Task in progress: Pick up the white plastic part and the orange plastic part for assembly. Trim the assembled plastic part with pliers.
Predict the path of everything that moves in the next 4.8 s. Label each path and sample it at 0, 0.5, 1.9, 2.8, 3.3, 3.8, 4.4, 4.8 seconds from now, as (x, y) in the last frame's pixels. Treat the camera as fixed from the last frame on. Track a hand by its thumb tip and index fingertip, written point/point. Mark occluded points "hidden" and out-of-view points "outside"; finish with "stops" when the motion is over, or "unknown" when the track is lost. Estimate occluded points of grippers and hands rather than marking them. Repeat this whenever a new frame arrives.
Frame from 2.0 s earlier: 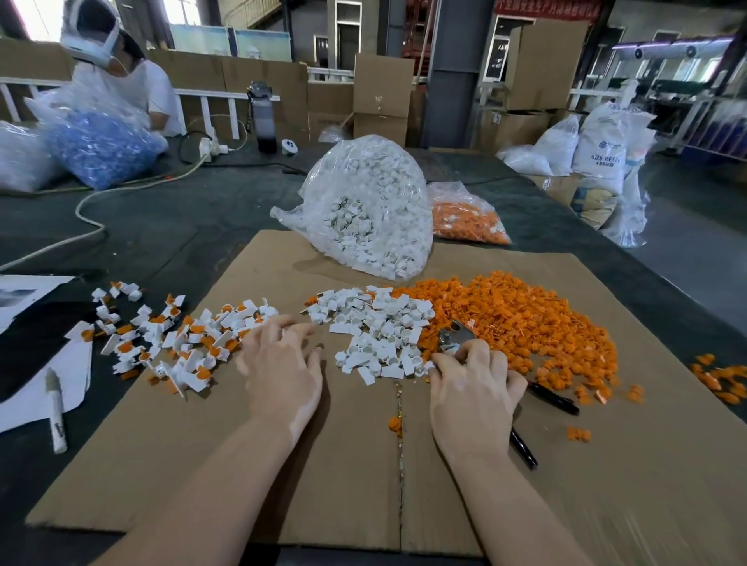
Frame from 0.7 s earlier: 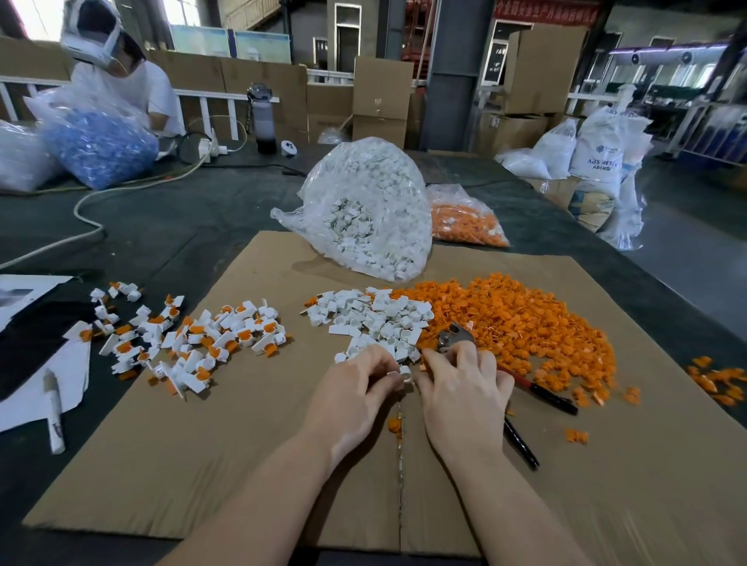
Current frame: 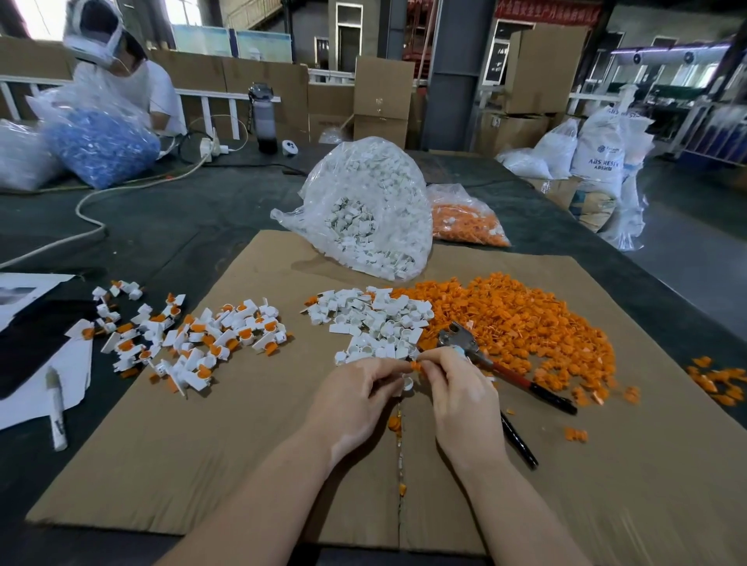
pliers with red and black handles: (467, 347) (467, 347) (467, 347) (467, 347) (468, 351) (414, 350) (409, 355) (448, 343)
white plastic part: (407, 379) (393, 367) (392, 368) (393, 364) (389, 350) (378, 337) (376, 338) (380, 347)
orange plastic part: (416, 366) (404, 371) (398, 370) (401, 369) (393, 354) (383, 336) (379, 336) (383, 349)
left hand: (404, 375)/(417, 360) (396, 370)/(390, 361) (389, 363)/(393, 360) (397, 362)/(393, 360) (395, 346)/(390, 345) (381, 337)/(380, 340) (376, 339)/(378, 340) (385, 344)/(384, 344)
right hand: (423, 362)/(415, 359) (409, 374)/(408, 371) (409, 370)/(409, 353) (410, 370)/(415, 344) (467, 360)/(491, 355) (409, 366)/(430, 387) (410, 378)/(425, 384) (441, 356)/(467, 349)

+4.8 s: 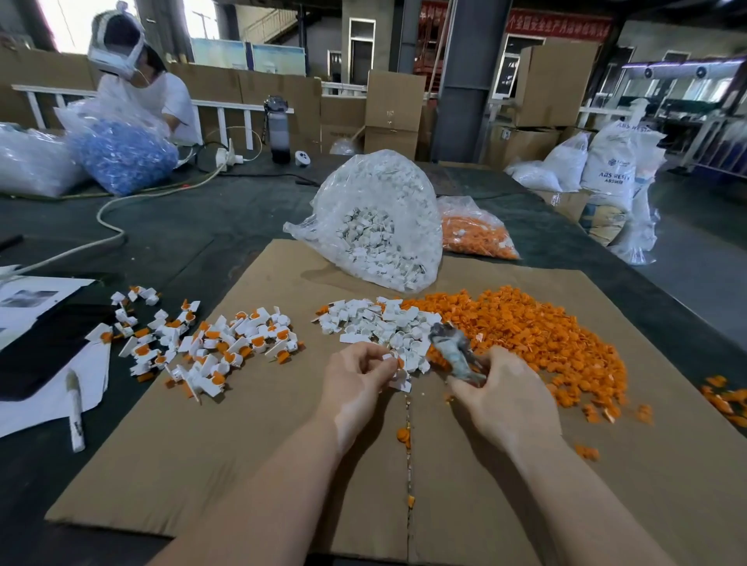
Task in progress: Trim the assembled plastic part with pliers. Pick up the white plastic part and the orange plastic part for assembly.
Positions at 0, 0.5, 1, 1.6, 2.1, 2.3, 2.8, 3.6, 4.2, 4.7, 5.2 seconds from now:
pliers with red and black handles: (460, 357) (478, 355) stops
white plastic part: (391, 358) (405, 372) (403, 378) (340, 348) (322, 349) (315, 350) (297, 351) stops
orange plastic part: (393, 361) (406, 378) (403, 382) (344, 342) (327, 348) (321, 350) (306, 356) stops
white plastic part: hidden hidden hidden hidden hidden hidden (360, 367) (362, 366) (367, 365) (392, 372) (388, 367)
left hand: (395, 356)/(395, 356) (396, 357)/(409, 352) (412, 388)/(418, 358) (344, 347)/(350, 328) (337, 358)/(305, 325) (338, 357)/(337, 337) (363, 364)/(365, 343) (371, 365)/(369, 338) (379, 365)/(373, 358) (392, 364)/(398, 355) (388, 363)/(396, 351)
right hand: (451, 369)/(477, 363) (436, 379)/(435, 354) (413, 386)/(411, 385) (466, 375)/(462, 365) (453, 384)/(443, 347) (443, 378)/(437, 353) (445, 375)/(436, 349) (469, 387)/(451, 352) (434, 376)/(442, 375) (423, 374)/(426, 368) (417, 376)/(420, 378)

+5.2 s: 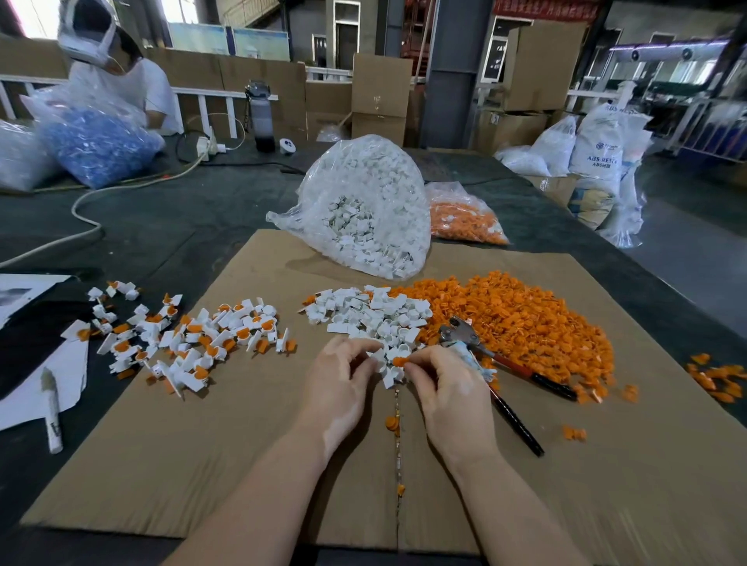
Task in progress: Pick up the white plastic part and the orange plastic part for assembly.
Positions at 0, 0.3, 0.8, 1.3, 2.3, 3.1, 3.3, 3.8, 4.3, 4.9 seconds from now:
white plastic part: (376, 356) (387, 360) (388, 369) (383, 361) (402, 364) (378, 362) (379, 362) (381, 363) (384, 360) (393, 363)
orange plastic part: (399, 362) (396, 363) (394, 369) (406, 357) (413, 356) (401, 433) stops
left hand: (375, 352)/(384, 340) (381, 358)/(384, 357) (383, 364)/(386, 363) (384, 360)/(393, 354) (394, 362)/(407, 337) (373, 355)/(385, 346) (374, 357)/(386, 347) (378, 356)/(388, 345) (383, 357)/(390, 344) (391, 361)/(394, 355)
right hand: (405, 364)/(408, 365) (399, 365)/(410, 379) (395, 373)/(406, 385) (412, 358)/(408, 364) (418, 353)/(412, 358) (430, 360)/(433, 359) (413, 361)/(427, 358) (420, 352)/(421, 346) (405, 363)/(409, 350) (414, 367)/(408, 348)

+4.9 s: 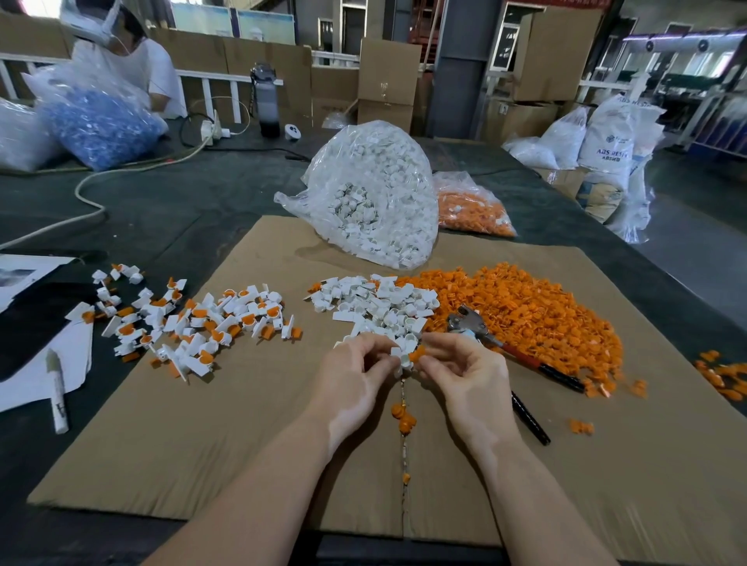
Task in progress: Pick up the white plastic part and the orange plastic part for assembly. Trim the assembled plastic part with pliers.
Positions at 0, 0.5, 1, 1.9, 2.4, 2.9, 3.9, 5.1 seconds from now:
pliers with red and black handles: (475, 330) (475, 330) (475, 330) (474, 337) (438, 323) (412, 344) (414, 349) (473, 331)
white plastic part: (399, 354) (399, 360) (398, 354) (395, 347) (380, 327) (373, 326) (376, 331) (399, 351)
orange plastic part: (417, 354) (408, 363) (403, 358) (400, 351) (386, 328) (378, 327) (380, 335) (397, 360)
left hand: (397, 351)/(401, 345) (399, 356)/(399, 359) (390, 346)/(394, 344) (397, 346)/(395, 348) (388, 328)/(381, 331) (375, 328)/(377, 331) (372, 332)/(377, 327) (402, 365)/(411, 335)
right hand: (420, 357)/(416, 339) (406, 365)/(417, 379) (398, 367)/(396, 337) (487, 361)/(504, 344) (439, 335)/(457, 363) (409, 355)/(435, 384) (406, 362)/(433, 369) (408, 360)/(406, 361)

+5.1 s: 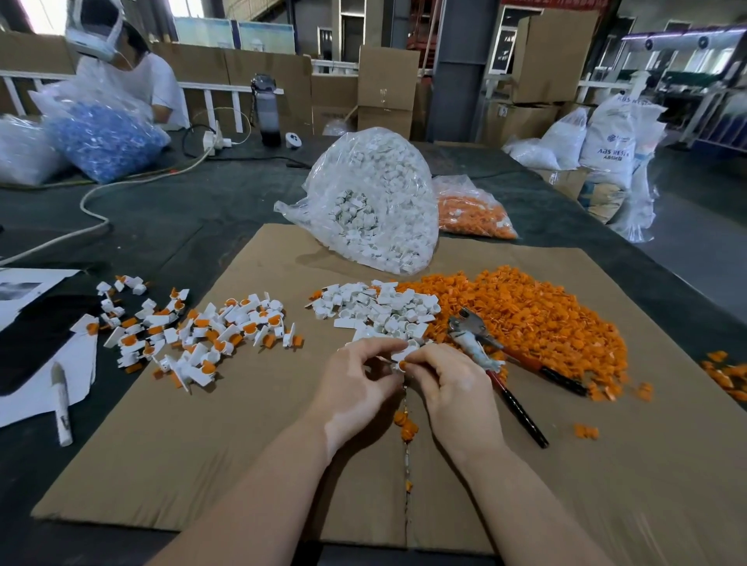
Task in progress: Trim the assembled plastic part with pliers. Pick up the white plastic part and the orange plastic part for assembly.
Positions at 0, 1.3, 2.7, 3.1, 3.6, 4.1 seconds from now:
white plastic part: hidden (352, 351) (397, 351) (401, 358) stops
left hand: (403, 371)/(411, 341) (358, 345)/(346, 330) (397, 351)/(394, 341) (404, 357)/(404, 355) (397, 348)/(405, 346) (395, 349)/(402, 345)
right hand: (409, 365)/(407, 367) (467, 359)/(463, 349) (417, 356)/(417, 362) (413, 365)/(425, 382) (407, 361)/(413, 371) (407, 367)/(404, 355)

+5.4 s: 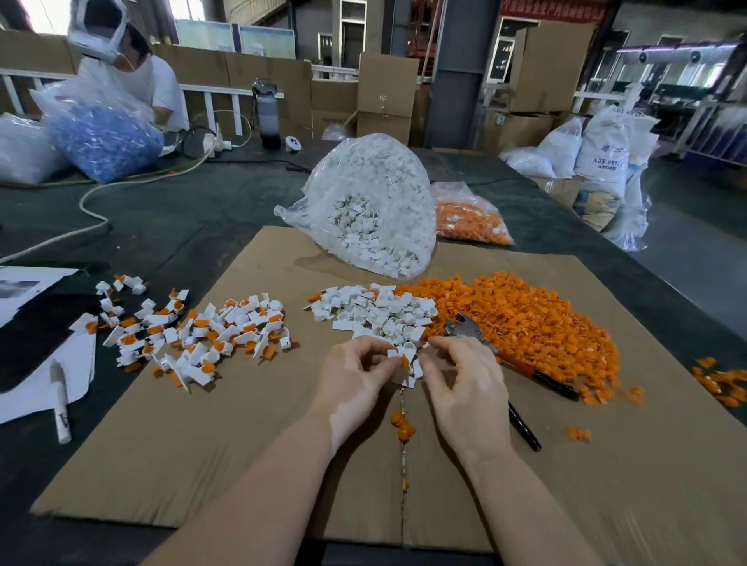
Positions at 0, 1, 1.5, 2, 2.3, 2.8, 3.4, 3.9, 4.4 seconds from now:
pliers with red and black handles: (469, 335) (424, 336) (412, 348) (410, 350) (466, 336) stops
white plastic part: (398, 355) (380, 332) (376, 331) (374, 332) (384, 340) (393, 353) (385, 351) hidden hidden
orange plastic part: (405, 362) (387, 335) (382, 333) (380, 333) (385, 343) (395, 361) (390, 346) (309, 331) hidden
left hand: (399, 356)/(397, 349) (390, 336)/(387, 335) (380, 335)/(381, 336) (375, 334)/(378, 333) (382, 336)/(386, 325) (387, 344)/(401, 333) (397, 351)/(402, 336) (307, 330)/(310, 317) (350, 338)/(350, 326)
right hand: (421, 353)/(428, 340) (427, 349)/(442, 382) (416, 363)/(441, 383) (399, 364)/(423, 382) (461, 348)/(492, 341) (410, 369)/(399, 354) (450, 355)/(444, 347) (471, 367)/(448, 335) (468, 366)/(456, 336)

